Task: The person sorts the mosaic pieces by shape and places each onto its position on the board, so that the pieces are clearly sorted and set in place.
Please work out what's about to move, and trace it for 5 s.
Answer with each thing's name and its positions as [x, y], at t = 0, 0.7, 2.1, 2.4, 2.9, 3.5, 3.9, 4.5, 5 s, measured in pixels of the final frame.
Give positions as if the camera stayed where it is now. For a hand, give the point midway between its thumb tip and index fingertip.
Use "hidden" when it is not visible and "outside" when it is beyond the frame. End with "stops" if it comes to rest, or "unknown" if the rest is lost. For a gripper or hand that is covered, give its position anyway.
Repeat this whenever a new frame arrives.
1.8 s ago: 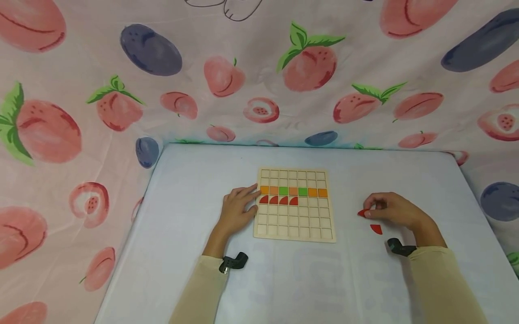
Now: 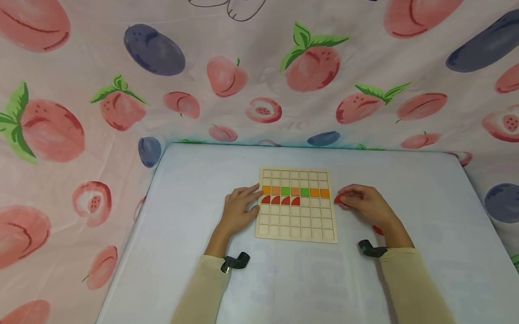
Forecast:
red quarter-circle mosaic piece: [338, 200] [320, 198] [305, 199] stops
right hand: [340, 196] [323, 195] [309, 195] [310, 196] [309, 199] [308, 200] [308, 201] [309, 202] [318, 199]

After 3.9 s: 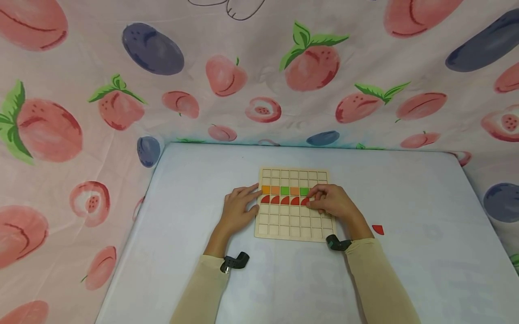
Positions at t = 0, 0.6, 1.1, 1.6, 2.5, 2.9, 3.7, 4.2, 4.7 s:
red quarter-circle mosaic piece: [378, 229] [378, 229] [378, 229] [378, 229] [370, 219] [367, 213] [366, 213] [366, 213] [351, 207]
right hand: [308, 201] [309, 201] [317, 199] [344, 202] [370, 215] [368, 211] [367, 213] [367, 214] [354, 209]

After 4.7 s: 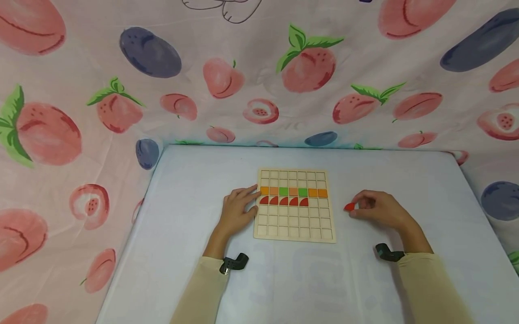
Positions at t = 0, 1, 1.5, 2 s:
red quarter-circle mosaic piece: [349, 207] [317, 201] stops
right hand: [352, 209] [320, 201] stops

